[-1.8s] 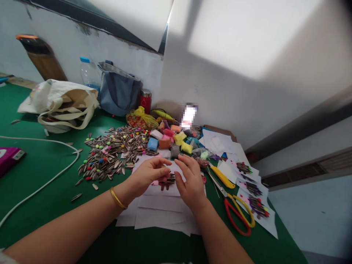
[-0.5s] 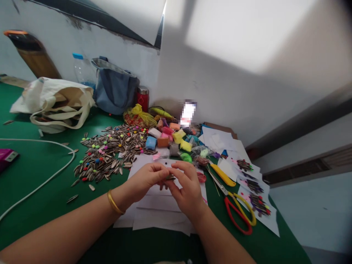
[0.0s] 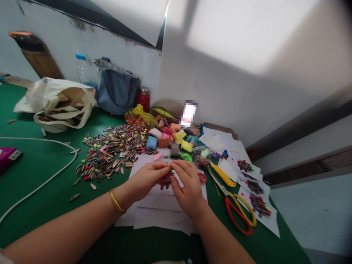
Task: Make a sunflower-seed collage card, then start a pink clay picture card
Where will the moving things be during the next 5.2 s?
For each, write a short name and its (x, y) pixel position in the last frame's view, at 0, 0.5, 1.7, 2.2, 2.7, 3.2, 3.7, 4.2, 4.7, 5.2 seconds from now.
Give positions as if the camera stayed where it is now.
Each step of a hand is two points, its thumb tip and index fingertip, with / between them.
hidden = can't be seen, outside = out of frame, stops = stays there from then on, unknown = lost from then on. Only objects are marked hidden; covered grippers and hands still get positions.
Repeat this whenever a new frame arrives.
small green clay piece: (171, 167) (166, 167) (171, 172) (165, 173) stops
left hand: (172, 170)/(174, 174) (169, 163)/(168, 171) (159, 168)/(161, 168) (161, 172)/(163, 172) (159, 172)/(162, 173) (159, 172)/(162, 174) (158, 172)/(162, 172) (159, 167)/(162, 169) (160, 167)/(162, 170) (162, 165)/(164, 165)
right hand: (174, 176)/(169, 165) (180, 173)/(172, 165) (174, 174)/(171, 170) (169, 173)/(167, 173) (168, 173)/(165, 173) (168, 174)/(167, 172) (168, 171)/(166, 171) (191, 159)/(187, 159) (195, 151)/(201, 153) (199, 149)/(198, 146)

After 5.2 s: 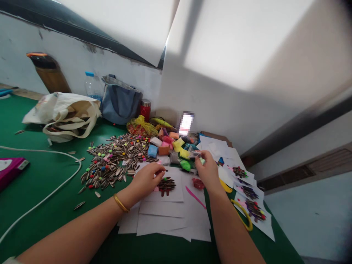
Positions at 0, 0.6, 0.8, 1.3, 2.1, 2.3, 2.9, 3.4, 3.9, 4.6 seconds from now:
black clay packet: (198, 155) (175, 176) (176, 175) (173, 178) (171, 181) (171, 182) (175, 179) (176, 178) (177, 178) (179, 173)
left hand: (164, 173)/(165, 172) (166, 174)/(165, 168) (165, 173)/(166, 172) (168, 179)/(167, 183) (169, 180)/(169, 182) (168, 180)/(167, 183) (169, 179)/(172, 175) (168, 176)/(168, 174) (167, 175)/(167, 174) (169, 176)/(171, 172)
right hand: (197, 157)/(197, 154) (169, 181)/(171, 167) (173, 179)/(172, 171) (175, 180)/(170, 177) (174, 181)/(169, 182) (172, 182)/(168, 183) (174, 181)/(175, 179) (174, 179)/(173, 175) (173, 180)/(174, 176) (175, 177)/(175, 167)

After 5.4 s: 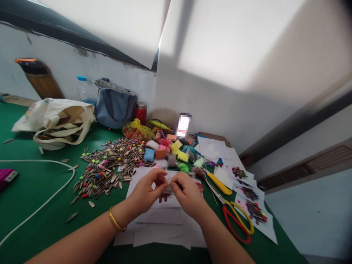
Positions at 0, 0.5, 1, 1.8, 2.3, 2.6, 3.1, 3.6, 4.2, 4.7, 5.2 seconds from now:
black clay packet: (171, 184) (194, 176) stops
orange clay packet: (190, 140) (190, 140) (187, 139) (167, 176) (170, 182) (173, 179) (173, 181) (168, 181) (167, 182) (169, 180) (172, 181)
left hand: (166, 184)/(166, 175) (162, 179)/(164, 172) (161, 180)/(164, 174) (164, 181)/(165, 173) (164, 178)/(163, 170) (166, 179)/(160, 171) (169, 183)/(167, 178) (172, 189)/(167, 191) (171, 190)/(167, 195) (165, 183)/(160, 188) (166, 181)/(158, 179)
right hand: (174, 182)/(172, 186) (194, 155)/(193, 158) (186, 142)/(189, 136) (173, 173)/(173, 171) (173, 178)/(172, 175) (174, 179)/(173, 172) (173, 183)/(174, 178) (163, 198)/(172, 194) (170, 192)/(167, 197) (174, 186)/(175, 192) (171, 186)/(171, 176)

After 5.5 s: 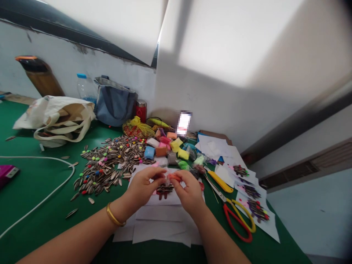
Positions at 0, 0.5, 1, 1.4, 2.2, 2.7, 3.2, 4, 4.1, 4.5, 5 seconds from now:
orange clay packet: (173, 178) (170, 180) (167, 183) (166, 182) (166, 184) (166, 182) (166, 182) (170, 181) (171, 180) (170, 183) (171, 176)
left hand: (164, 178)/(166, 173) (165, 180)/(164, 181) (167, 182)/(165, 182) (163, 186)/(162, 189) (166, 185)/(163, 190) (168, 185)/(164, 188) (166, 182)/(167, 185) (163, 179)/(168, 176) (163, 177)/(167, 174) (164, 179)/(163, 178) (161, 173)/(161, 174)
right hand: (173, 179)/(171, 179) (171, 183)/(166, 179) (170, 183)/(168, 183) (168, 184)/(168, 188) (169, 184)/(168, 187) (169, 184)/(169, 188) (169, 183)/(170, 189) (169, 181)/(171, 191) (169, 181)/(172, 191) (166, 183)/(171, 193) (172, 179)/(167, 175)

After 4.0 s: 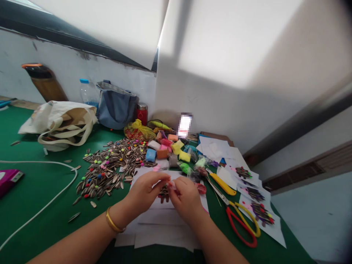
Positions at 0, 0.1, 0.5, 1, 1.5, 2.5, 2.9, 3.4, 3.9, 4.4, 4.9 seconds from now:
orange clay packet: (172, 184) (172, 184) (171, 186) (173, 179) (178, 171) stops
small orange clay piece: (164, 180) (164, 179) (160, 180) hidden hidden (169, 187) (170, 187) (169, 187) (169, 185) (169, 186) (170, 188)
left hand: (164, 182)/(169, 179) (164, 180)/(168, 177) (166, 182)/(165, 182) (163, 177)/(162, 177) (162, 175)/(162, 180) (172, 184)/(171, 193) (171, 183)/(170, 196) (171, 184)/(169, 195) (171, 183)/(168, 192) (173, 189)/(169, 191) (172, 186)/(167, 191)
right hand: (170, 185)/(173, 194) (171, 184)/(174, 194) (168, 186)/(172, 197) (174, 182)/(168, 178) (178, 175)/(178, 173) (170, 189)/(169, 186) (170, 189)/(168, 187) (171, 188)/(167, 187) (172, 188)/(169, 185) (171, 188)/(169, 187) (171, 190)/(168, 183)

